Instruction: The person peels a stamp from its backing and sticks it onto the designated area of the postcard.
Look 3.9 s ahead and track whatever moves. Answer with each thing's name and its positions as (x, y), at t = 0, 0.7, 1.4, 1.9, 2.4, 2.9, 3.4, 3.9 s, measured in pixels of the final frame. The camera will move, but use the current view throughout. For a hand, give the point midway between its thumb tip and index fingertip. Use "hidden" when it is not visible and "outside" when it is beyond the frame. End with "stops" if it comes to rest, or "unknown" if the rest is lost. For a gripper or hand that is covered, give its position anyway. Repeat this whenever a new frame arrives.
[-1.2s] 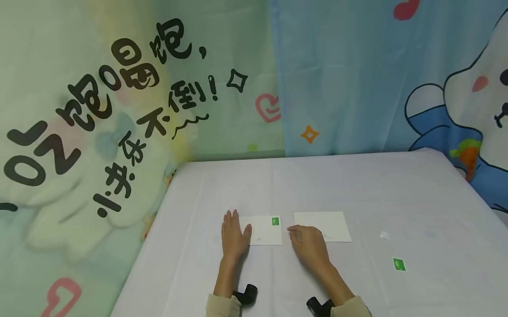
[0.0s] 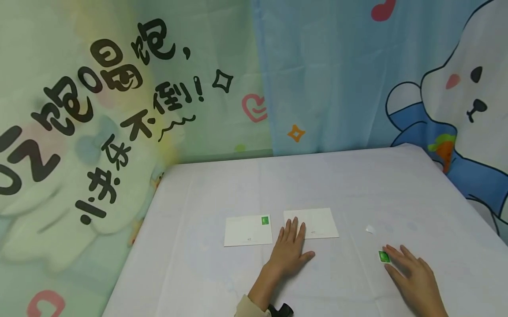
green postage stamp: (384, 257) (384, 258) (382, 259) (379, 260) (370, 262) (346, 254) (326, 246) (324, 245)
right hand: (390, 252) (386, 254) (386, 253) (387, 252) (378, 250) (349, 243) (336, 237) (333, 237)

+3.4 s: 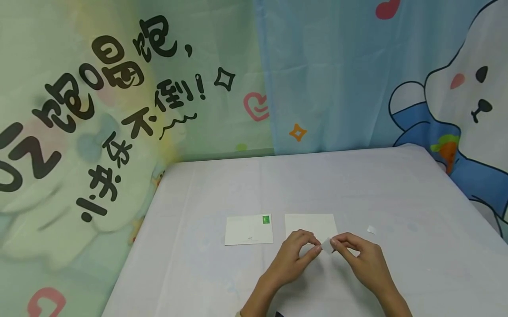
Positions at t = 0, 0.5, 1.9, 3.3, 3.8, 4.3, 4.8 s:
green postage stamp: (328, 246) (326, 245) (321, 243) (315, 244) stops
right hand: (338, 238) (335, 237) (335, 238) (321, 237) stops

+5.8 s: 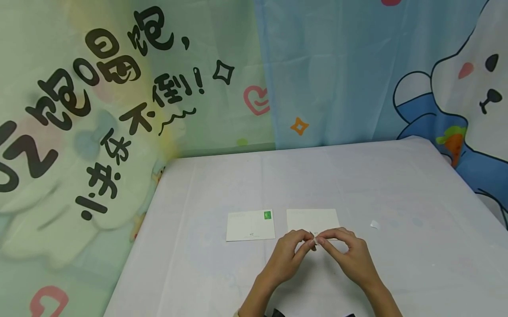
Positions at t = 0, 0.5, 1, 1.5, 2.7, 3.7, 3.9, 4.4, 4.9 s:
translucent stamp backing: (317, 240) (320, 238) (322, 238) (326, 236) (367, 238) (386, 242) stops
right hand: (326, 235) (328, 233) (333, 230) (339, 230) (372, 231) (402, 241) stops

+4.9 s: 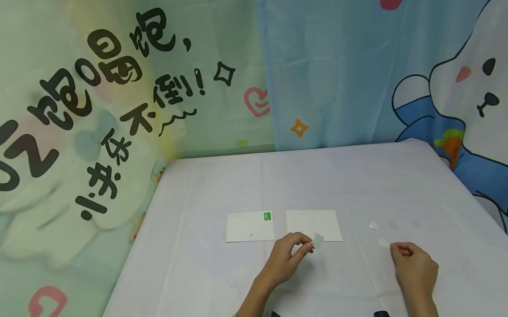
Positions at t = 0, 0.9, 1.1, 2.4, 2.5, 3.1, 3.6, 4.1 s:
right hand: (400, 243) (387, 228) (377, 226) (335, 241) (335, 241) (333, 243) (329, 246) (326, 238)

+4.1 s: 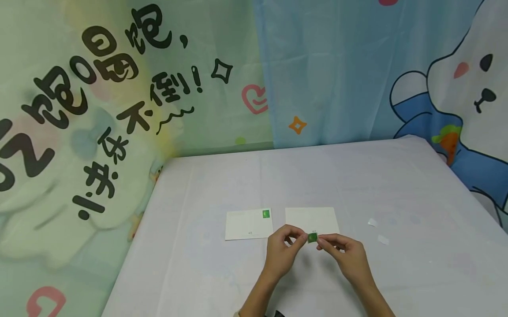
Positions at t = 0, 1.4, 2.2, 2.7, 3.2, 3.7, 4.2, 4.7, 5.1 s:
green postage stamp: (312, 238) (330, 207) (330, 212) stops
left hand: (315, 231) (332, 202) (332, 207) (332, 208) (332, 209) (331, 208) (330, 205) (328, 203) (319, 199)
right hand: (325, 235) (344, 207) (345, 212) (345, 212) (345, 213) (345, 212) (345, 212) (345, 213) (341, 213)

